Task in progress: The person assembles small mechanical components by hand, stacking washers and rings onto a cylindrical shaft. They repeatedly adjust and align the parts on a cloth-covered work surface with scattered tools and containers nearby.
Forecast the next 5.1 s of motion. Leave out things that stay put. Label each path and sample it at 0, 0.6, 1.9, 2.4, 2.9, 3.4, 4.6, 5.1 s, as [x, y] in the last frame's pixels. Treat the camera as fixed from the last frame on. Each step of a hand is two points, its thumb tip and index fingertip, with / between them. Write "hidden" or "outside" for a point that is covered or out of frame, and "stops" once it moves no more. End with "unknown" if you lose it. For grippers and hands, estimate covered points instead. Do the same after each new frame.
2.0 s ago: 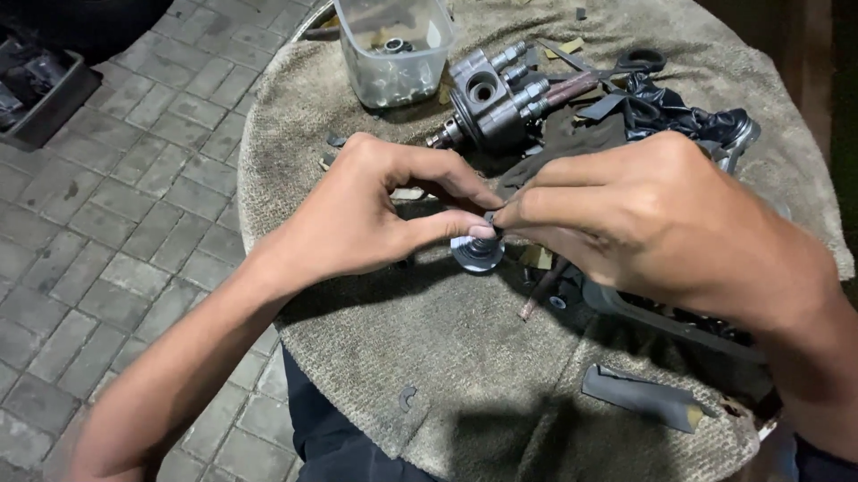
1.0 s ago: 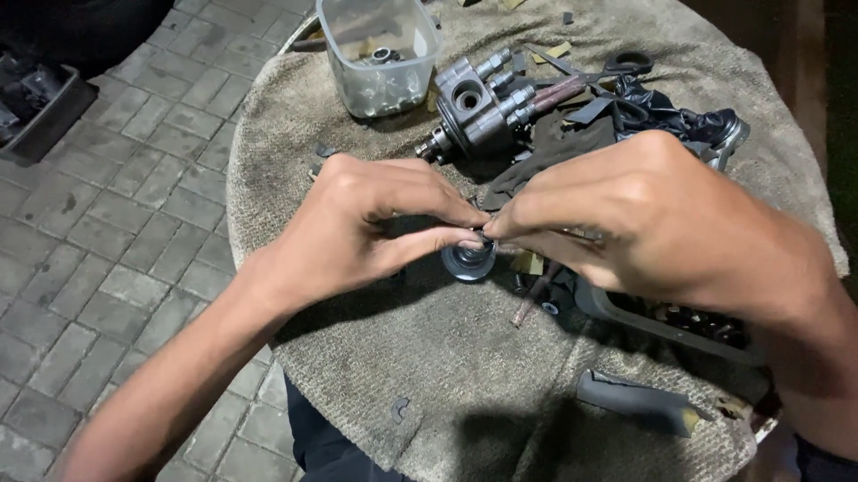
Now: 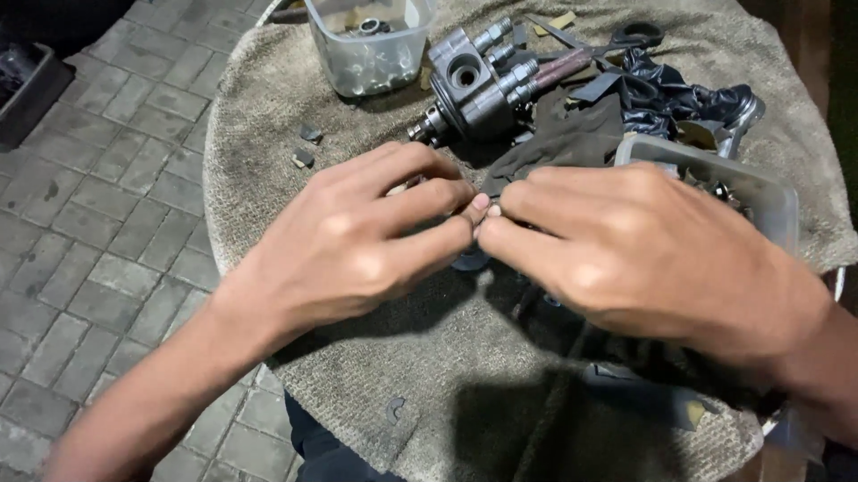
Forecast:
metal shaft with round flanged base: [469, 257] [482, 258] [469, 239] [469, 239] [469, 239] [469, 239] [482, 236] [471, 228]
left hand: [482, 229]/[464, 218] [489, 222]/[452, 238] [383, 110]/[387, 102] [343, 141]/[357, 122] [370, 170]/[359, 153] [375, 179]/[378, 147] [481, 206]/[489, 195] [489, 222]/[491, 188]
right hand: [502, 222]/[521, 242] [501, 224]/[536, 250] [558, 241]/[560, 231] [567, 187]/[516, 157] [548, 202]/[513, 177] [544, 199]/[515, 180] [523, 159]/[518, 148] [497, 175]/[466, 168]

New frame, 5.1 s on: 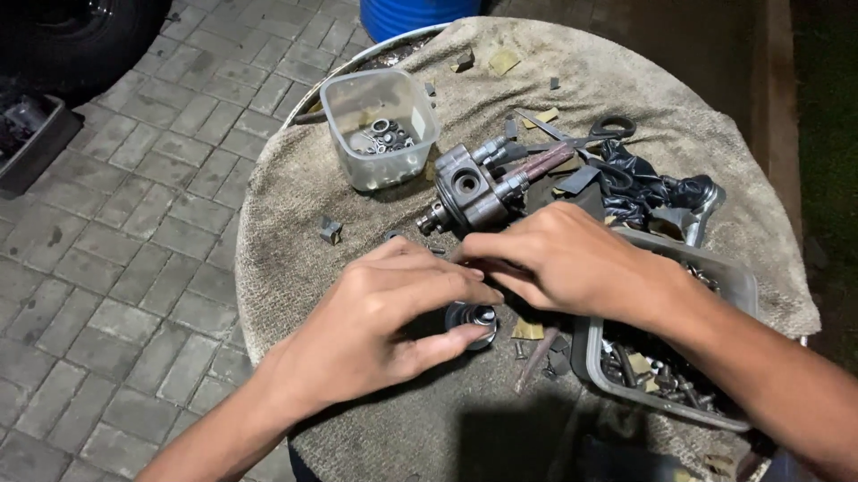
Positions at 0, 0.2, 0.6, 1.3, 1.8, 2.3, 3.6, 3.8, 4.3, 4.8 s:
metal shaft with round flanged base: [473, 323] [473, 326] [475, 328] [482, 334] stops
left hand: [490, 337]/[490, 305] [488, 342]/[489, 306] [473, 343]/[482, 306] [492, 347]/[485, 317] [497, 362]/[505, 312] [489, 354]/[485, 314] [485, 350]/[478, 321] [488, 352]/[487, 319] [487, 354]/[485, 315] [491, 364]/[491, 324]
right hand: [493, 268]/[466, 262] [486, 276]/[435, 264] [468, 264]/[464, 253] [496, 310]/[507, 310] [536, 268]/[497, 237] [510, 327]/[484, 305] [503, 343]/[484, 316] [492, 345]/[500, 317] [496, 352]/[479, 316] [489, 388]/[501, 322]

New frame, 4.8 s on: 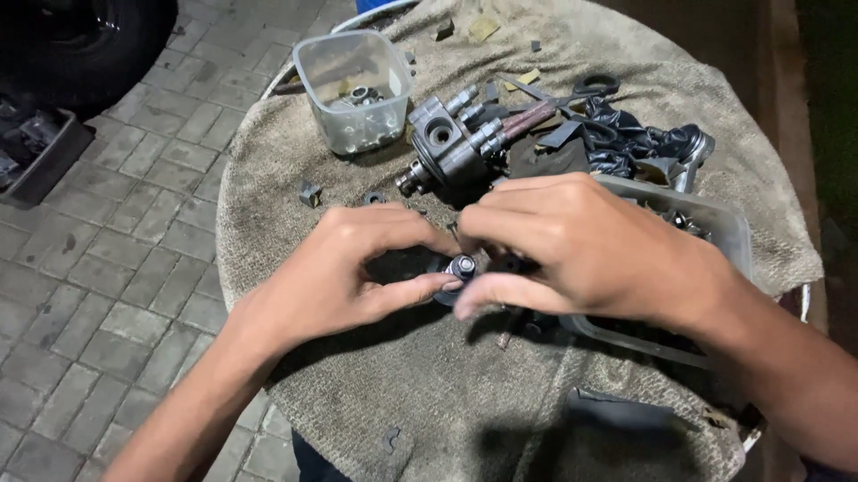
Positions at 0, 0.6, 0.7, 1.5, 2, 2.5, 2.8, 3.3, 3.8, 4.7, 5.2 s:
metal shaft with round flanged base: [456, 280] [454, 284] [449, 284] [446, 288] [443, 294] [450, 291] stops
left hand: [458, 292]/[461, 258] [464, 296]/[466, 263] [465, 309]/[464, 257] [457, 287]/[453, 263] [472, 305]/[443, 275] [474, 285]/[463, 260] [471, 284]/[461, 259] [471, 288]/[458, 265] [463, 282]/[459, 253] [469, 284]/[462, 264] [459, 282]/[455, 257]
right hand: [457, 317]/[470, 253] [462, 279]/[464, 252] [453, 277]/[473, 253] [460, 284]/[447, 263] [458, 281]/[443, 259] [450, 275]/[472, 248] [458, 275]/[471, 250] [473, 278]/[449, 247] [463, 271]/[460, 248] [464, 274]/[458, 251] [454, 272]/[483, 260]

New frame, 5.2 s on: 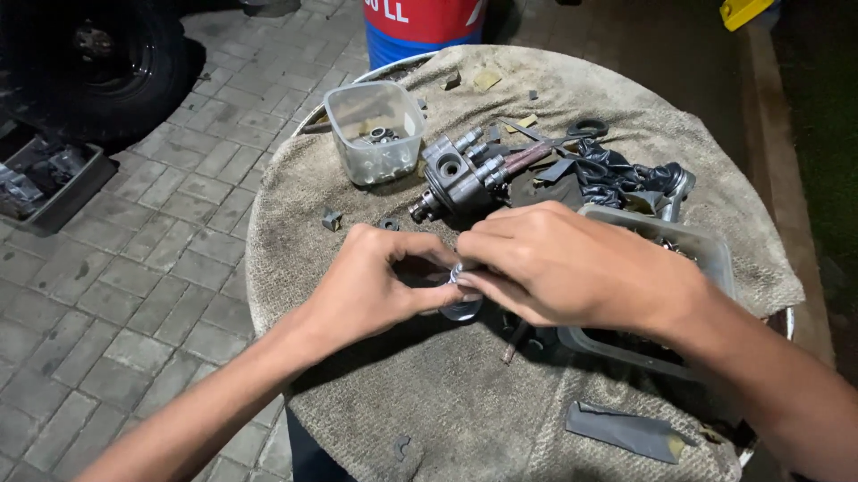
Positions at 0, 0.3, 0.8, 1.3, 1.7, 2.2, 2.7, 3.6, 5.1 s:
small dark metal nut: hidden hidden [465, 276] [464, 257] [465, 257] [468, 267] [471, 272] stops
left hand: [466, 292]/[463, 271] [475, 301]/[470, 275] [480, 299]/[476, 269] [465, 299]/[467, 258] [464, 297]/[461, 259] [470, 311]/[462, 275] [463, 325]/[441, 294] [461, 327]/[449, 301] [451, 340]/[467, 280]
right hand: [463, 282]/[488, 272] [472, 281]/[469, 264] [478, 282]/[464, 262] [473, 265]/[465, 248] [472, 263]/[464, 248] [480, 270]/[469, 256] [483, 272]/[468, 250] [485, 278]/[473, 257] [480, 282]/[469, 268]

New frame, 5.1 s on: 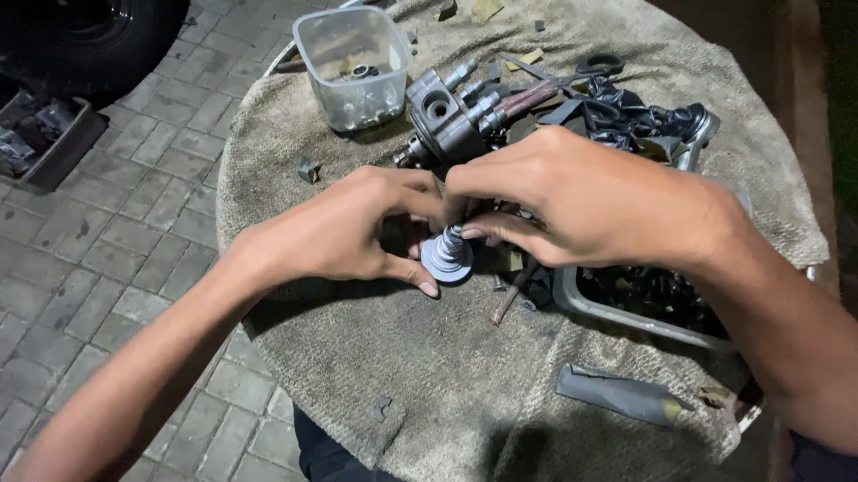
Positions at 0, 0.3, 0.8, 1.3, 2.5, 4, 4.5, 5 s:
left hand: [434, 301]/[455, 236] [443, 298]/[461, 232] [445, 296]/[465, 228] [443, 309]/[451, 227] [444, 271]/[441, 242] [452, 270]/[444, 226] [447, 269]/[440, 240] [443, 268]/[436, 242]
right hand: [465, 237]/[453, 222] [461, 233]/[449, 222] [457, 239]/[448, 222] [466, 234]/[441, 220] [452, 257]/[447, 230] [449, 258]/[434, 220] [454, 265]/[449, 226] [453, 259]/[466, 238]

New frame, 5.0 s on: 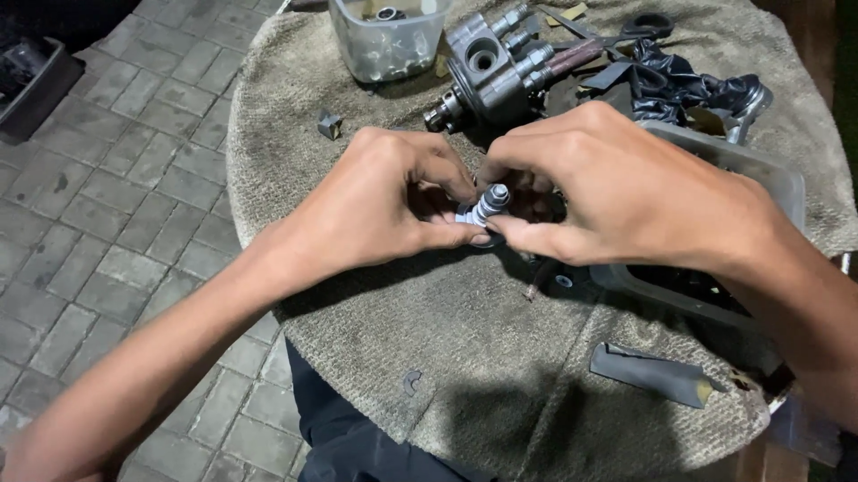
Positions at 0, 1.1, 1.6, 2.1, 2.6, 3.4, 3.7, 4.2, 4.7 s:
metal shaft with round flanged base: [480, 217] [490, 215] [497, 221] [499, 214] [494, 217] [493, 217] [492, 221] [497, 223] [489, 222]
left hand: [485, 238]/[477, 210] [505, 243]/[510, 179] [507, 226]/[507, 194] [518, 238]/[511, 185] [505, 225]/[503, 196] [505, 224]/[486, 206] [505, 210]/[493, 203] [502, 217]/[491, 197] [489, 235]/[488, 203]
right hand: [495, 229]/[510, 207] [522, 211]/[503, 173] [511, 214]/[501, 183] [602, 193]/[626, 212] [521, 204]/[501, 175] [516, 196]/[510, 201] [471, 213]/[511, 173] [502, 204]/[514, 184] [493, 202]/[526, 188]

